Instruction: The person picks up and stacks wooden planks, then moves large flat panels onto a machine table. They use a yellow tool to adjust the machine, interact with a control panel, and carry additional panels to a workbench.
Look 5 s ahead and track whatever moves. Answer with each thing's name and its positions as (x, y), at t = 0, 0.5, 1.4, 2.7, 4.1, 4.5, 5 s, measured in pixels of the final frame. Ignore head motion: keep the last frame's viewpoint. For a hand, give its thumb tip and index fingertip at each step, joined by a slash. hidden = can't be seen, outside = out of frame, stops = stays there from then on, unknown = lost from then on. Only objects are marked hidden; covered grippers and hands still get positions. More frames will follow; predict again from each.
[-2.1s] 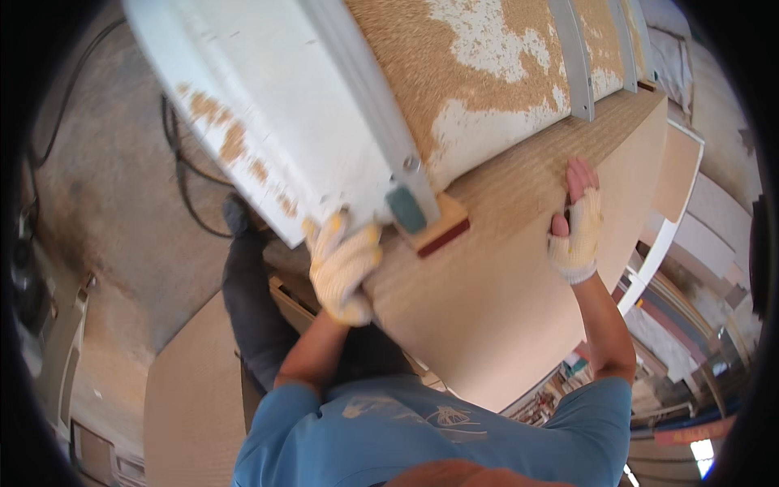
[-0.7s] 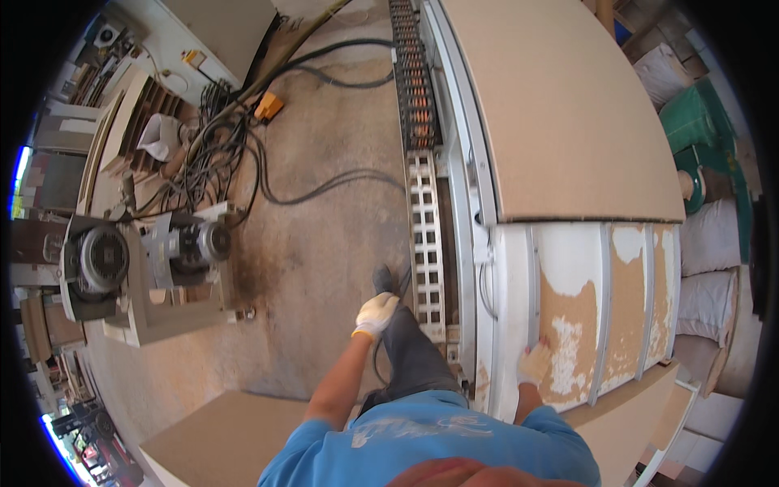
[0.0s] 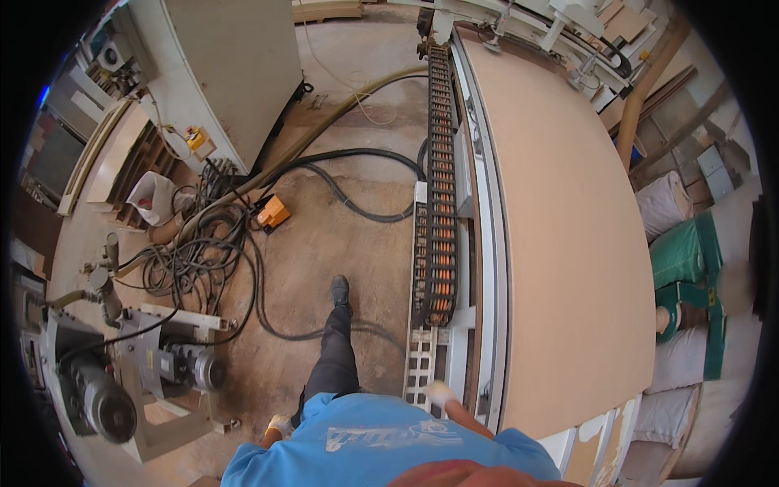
left hand: (289, 422)/(290, 422) (306, 165)/(307, 172) (318, 114)/(315, 119) (290, 3)/(288, 4) outside stops
right hand: (424, 391)/(426, 390) (437, 251)/(437, 255) (371, 50)/(370, 53) (324, 8)/(325, 9) (250, 6)/(247, 6) stops

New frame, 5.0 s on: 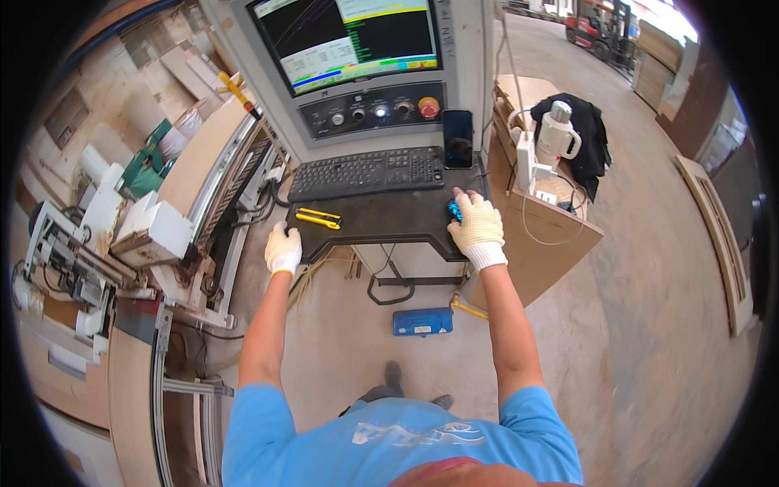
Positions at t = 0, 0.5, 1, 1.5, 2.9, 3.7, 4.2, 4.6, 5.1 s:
long rectangular MDF panel: hidden (142, 436) (142, 436) (142, 436) (142, 436) (142, 444) (143, 439) (142, 448) (152, 458)
black computer mouse: (460, 208) (439, 215) hidden hidden hidden hidden hidden hidden hidden
left hand: (293, 228)/(282, 222) (296, 227)/(299, 233) (326, 385)/(329, 376) (244, 391)/(250, 396) (164, 447)/(172, 451) (170, 456)/(172, 451) (164, 461)/(169, 461) (165, 454)/(170, 454) outside
right hand: (457, 222)/(459, 192) (440, 206)/(440, 194) (294, 305)/(290, 307) (245, 348)/(251, 345) (160, 344)/(164, 337) (162, 330)/(173, 329) (154, 329)/(165, 327) (155, 338)/(158, 329) (157, 427)/(155, 422)

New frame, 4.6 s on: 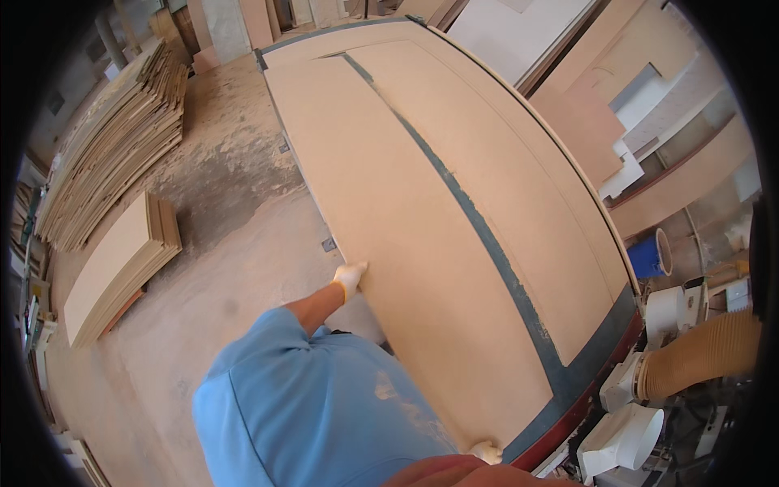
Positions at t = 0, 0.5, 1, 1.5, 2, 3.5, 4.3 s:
long rectangular MDF panel: (396, 237) (385, 226) (384, 248) (356, 254) (322, 176) (164, 254) (117, 280)
left hand: (366, 263)/(366, 265) (282, 253)/(286, 262) (272, 199)/(274, 211) (275, 185)/(281, 192) (273, 201)/(278, 208) (130, 313)/(139, 313) (90, 312)/(97, 315)
right hand: (492, 437)/(495, 447) (413, 297)/(426, 294) (439, 213)/(447, 214) (422, 224)/(426, 228) (436, 235)/(442, 252) (156, 265)/(172, 272) (106, 219)/(115, 218)

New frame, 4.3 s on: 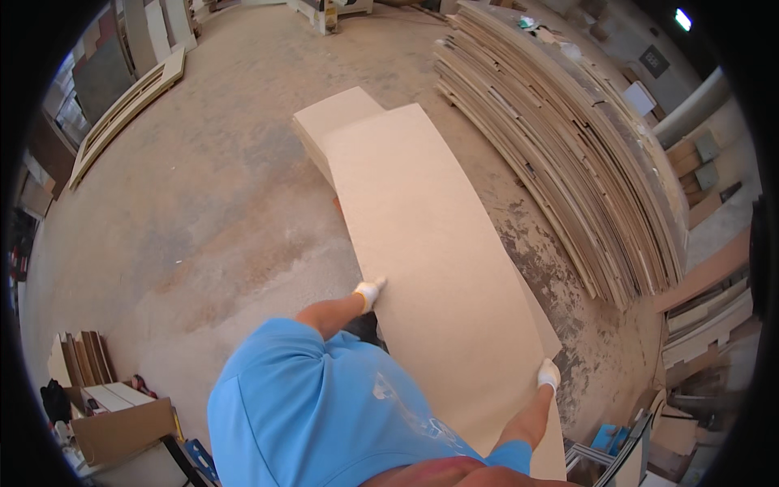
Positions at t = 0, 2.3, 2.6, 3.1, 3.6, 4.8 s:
long rectangular MDF panel: (436, 280) (460, 284) stops
left hand: (385, 276)/(381, 283) (348, 245)/(344, 241) (387, 300)/(381, 293) (491, 390)/(485, 386) (556, 449)/(553, 445) outside
right hand: (549, 356)/(545, 367) (416, 328)/(413, 329) (420, 405)/(418, 403) (477, 478)/(475, 477) outside outside

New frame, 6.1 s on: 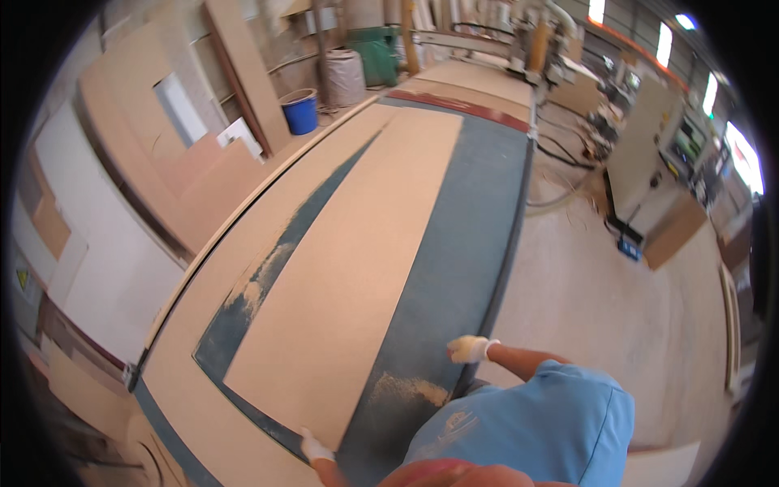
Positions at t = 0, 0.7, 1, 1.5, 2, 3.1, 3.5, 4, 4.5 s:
long rectangular MDF panel: (359, 250) (462, 273) (508, 311) (536, 328) (517, 322) (606, 449) (638, 470) (660, 470) (676, 464)
left hand: (300, 427)/(312, 422) (467, 470)/(471, 460) outside/(515, 485) (563, 468)/(548, 465) (566, 400)/(557, 392) (592, 430)/(580, 427) (620, 463)/(609, 460) (653, 450)/(645, 447) (672, 445)/(666, 441)
right hand: (453, 357)/(452, 356) (494, 317)/(485, 319) (526, 371)/(517, 377) (544, 369)/(535, 370) (441, 253)/(436, 250) (499, 385)/(481, 365) (557, 485)/(539, 477) outside outside

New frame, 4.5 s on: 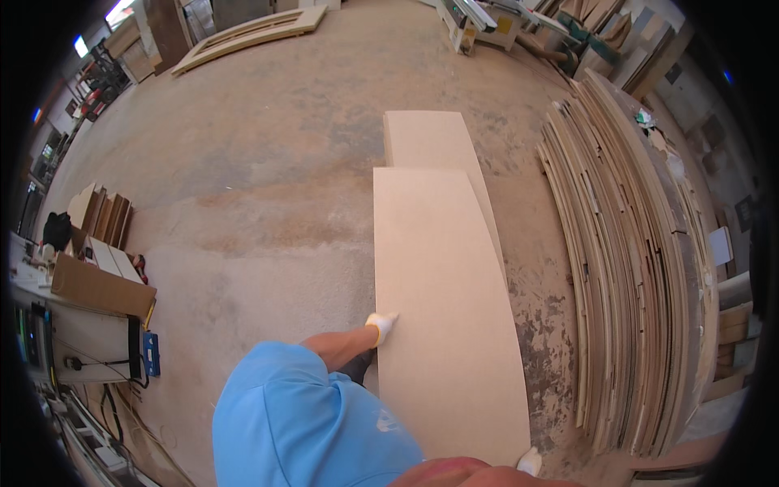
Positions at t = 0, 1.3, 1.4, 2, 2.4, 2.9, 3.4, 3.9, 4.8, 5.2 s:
long rectangular MDF panel: (448, 335) (475, 370) (476, 377) (481, 398) (476, 404) (483, 407) (483, 407) (483, 407) hidden hidden
left hand: (397, 312)/(387, 318) (397, 316)/(395, 325) (396, 313)/(395, 322) (398, 289)/(393, 296) (403, 303)/(388, 306) (346, 447)/(348, 443) outside outside outside outside
right hand: (535, 444)/(530, 454) (422, 480)/(425, 486) (427, 484)/outside (434, 477)/(422, 479) (438, 473)/(429, 474) outside outside outside outside outside

